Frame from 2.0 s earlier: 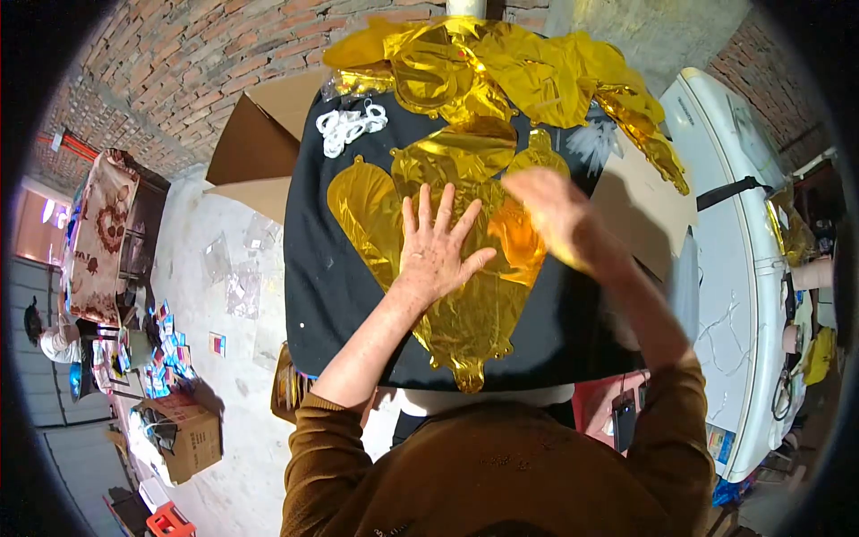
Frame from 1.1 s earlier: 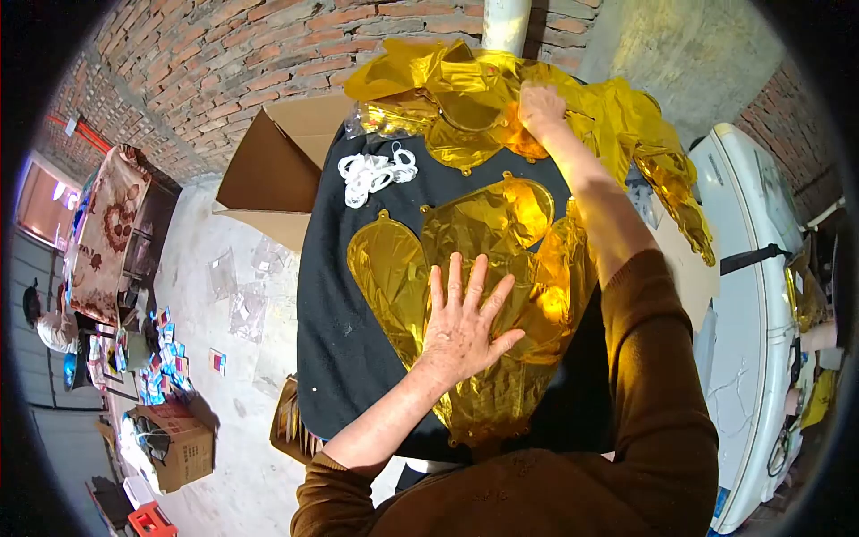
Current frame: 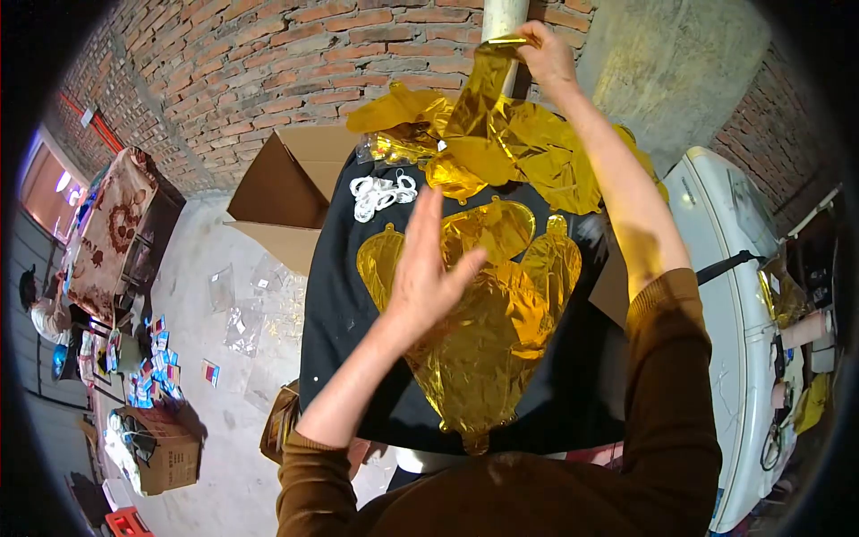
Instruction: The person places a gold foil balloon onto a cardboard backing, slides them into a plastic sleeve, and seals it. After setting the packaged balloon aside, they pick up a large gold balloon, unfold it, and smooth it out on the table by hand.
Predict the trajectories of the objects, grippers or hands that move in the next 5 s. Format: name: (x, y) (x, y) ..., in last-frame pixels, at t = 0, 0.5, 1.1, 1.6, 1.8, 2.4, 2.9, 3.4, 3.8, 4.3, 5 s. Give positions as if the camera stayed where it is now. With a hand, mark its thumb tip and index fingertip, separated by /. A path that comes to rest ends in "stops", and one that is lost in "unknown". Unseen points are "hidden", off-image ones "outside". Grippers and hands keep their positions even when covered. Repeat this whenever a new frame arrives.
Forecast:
gold foil balloon: (481, 105) (514, 61) (745, 161) (729, 214) (728, 257) (628, 312) (595, 297) (599, 376) (544, 319) (459, 300) (476, 310)
left hand: (484, 253)/(437, 188) (471, 133)/(468, 125) (502, 161)/(488, 140) (679, 240)/(672, 197) (616, 293)/(596, 280) (461, 357)/(495, 315) (499, 286)/(521, 278) (559, 418)/(599, 422) (513, 404)/(493, 320) (403, 338)/(396, 314) (461, 372)/(460, 351)
right hand: (518, 43)/(513, 31) (586, 2)/outside (789, 125)/(774, 123) (737, 145)/(717, 127) (789, 144)/(779, 148) (710, 196)/(696, 192) (787, 153)/(770, 125) (767, 134)/(774, 143) (682, 167)/(680, 162) (559, 176)/(544, 165) (539, 215)/(524, 215)

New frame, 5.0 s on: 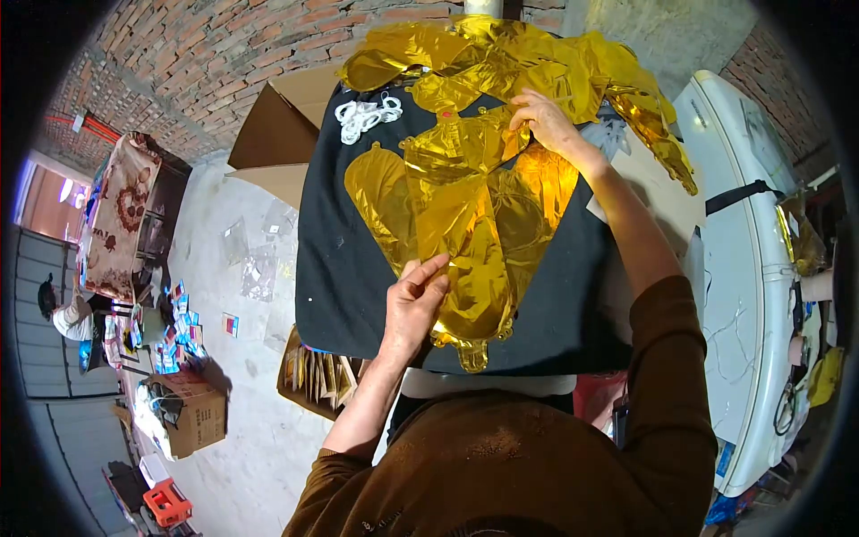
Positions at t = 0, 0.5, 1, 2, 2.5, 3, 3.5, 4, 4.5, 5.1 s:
gold foil balloon: (470, 222) (469, 227) (467, 240) (470, 220) stops
gold foil balloon: hidden hidden hidden hidden (443, 58) (452, 52) (441, 122) (460, 169) (724, 154) (716, 186)
gold foil balloon: hidden hidden hidden hidden (384, 58) (392, 48) (373, 70) (377, 75) outside (417, 37)
left hand: (447, 279)/(448, 259) (441, 284)/(441, 267) (447, 295)/(446, 276) (506, 300)/(488, 249) (506, 299)/(489, 248) (498, 287)/(468, 224) (411, 101)/(439, 92) (358, 50)/(375, 54) outside (435, 46)/(431, 52)
right hand: (531, 124)/(515, 125) (498, 127)/(490, 121) (470, 154)/(465, 133) (472, 154)/(467, 130) (467, 96)/(473, 83) (474, 38)/(479, 35) (411, 104)/(416, 103) (476, 203)/(479, 178) (788, 261)/(779, 251) (775, 263)/(764, 261)

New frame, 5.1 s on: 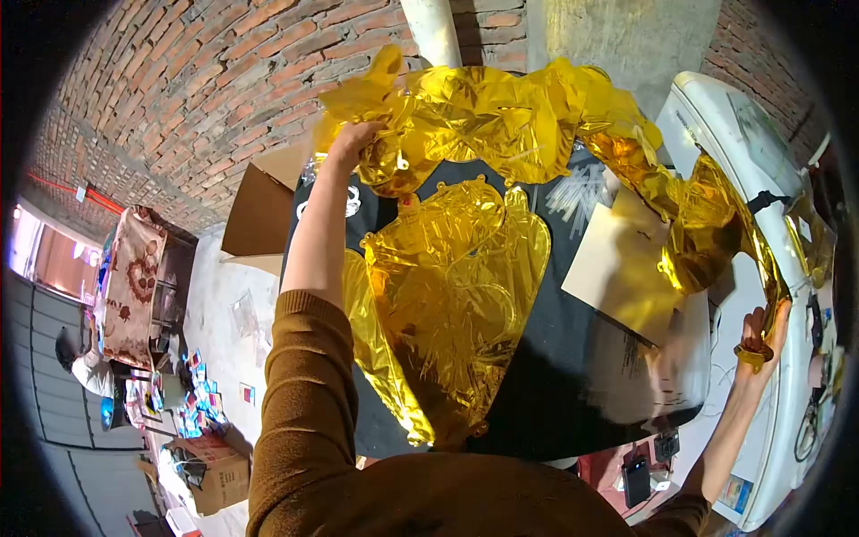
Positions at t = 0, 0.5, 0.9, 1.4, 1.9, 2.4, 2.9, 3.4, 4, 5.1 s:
gold foil balloon: (714, 226) (700, 203) (687, 309) (379, 382) (409, 391) (433, 413) (389, 452) (317, 303) (420, 315) (435, 333)
gold foil balloon: (365, 114) (360, 122) (332, 151) stops
left hand: (384, 121)/(384, 127) (356, 138)/(343, 145) (493, 214)/(510, 60) (340, 325)/(391, 295) (364, 323)/(380, 314) (404, 389)/(417, 377) (345, 450)/(356, 367) (50, 327)/(75, 246) (390, 404)/(425, 386) (408, 420)/(422, 380)
right hand: (788, 303)/(775, 302) (779, 291)/(767, 278) (734, 299)/(685, 265) (735, 495)/(784, 216) (458, 452)/(469, 445) (487, 442)/(472, 411) (412, 453)/(424, 404) (451, 257)/(456, 233) (472, 198)/(430, 191) (478, 233)/(439, 223)

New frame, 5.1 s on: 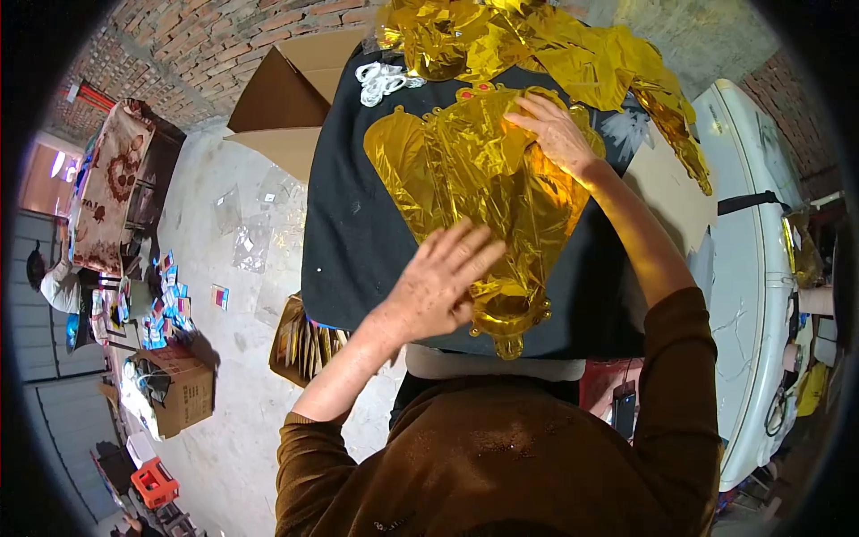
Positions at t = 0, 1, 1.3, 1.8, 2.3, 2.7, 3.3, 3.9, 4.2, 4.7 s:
left hand: (462, 292)/(500, 240) (408, 137)/(406, 109) (414, 129)/(409, 105) (419, 126)/(420, 102) (419, 131)/(419, 109) (419, 132)/(421, 115) (424, 131)/(426, 116) (422, 131)/(427, 116) (420, 131)/(423, 112) (420, 129)/(421, 108)
right hand: (540, 132)/(508, 113) (545, 135)/(507, 111) (543, 135)/(506, 113) (550, 137)/(513, 110) (469, 126)/(461, 103) (452, 130)/(444, 106) (447, 122)/(441, 101) (447, 114)/(454, 103) (445, 115)/(452, 103) (433, 117)/(438, 107)

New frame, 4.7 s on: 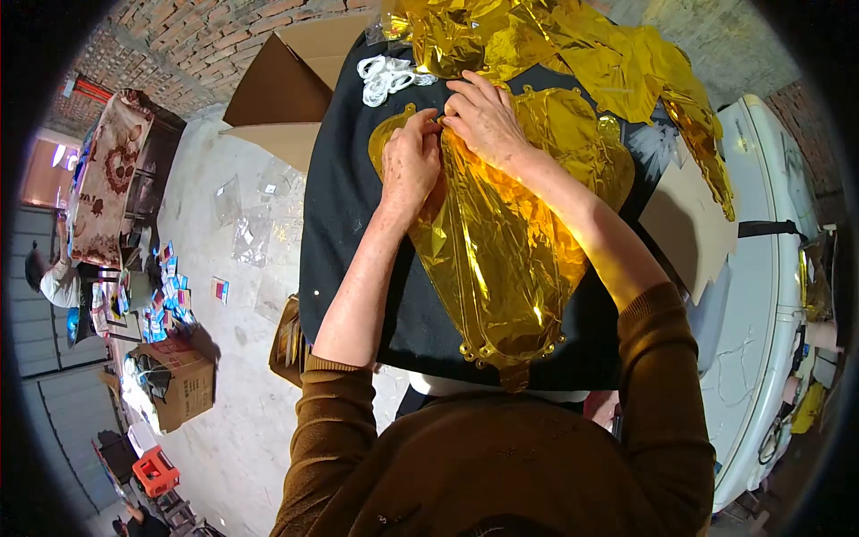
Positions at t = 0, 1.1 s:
gold foil balloon: (502, 242) (514, 278)
left hand: (429, 135)/(431, 111) (452, 361)/(457, 336)
right hand: (444, 121)/(450, 109) (532, 376)/(528, 356)

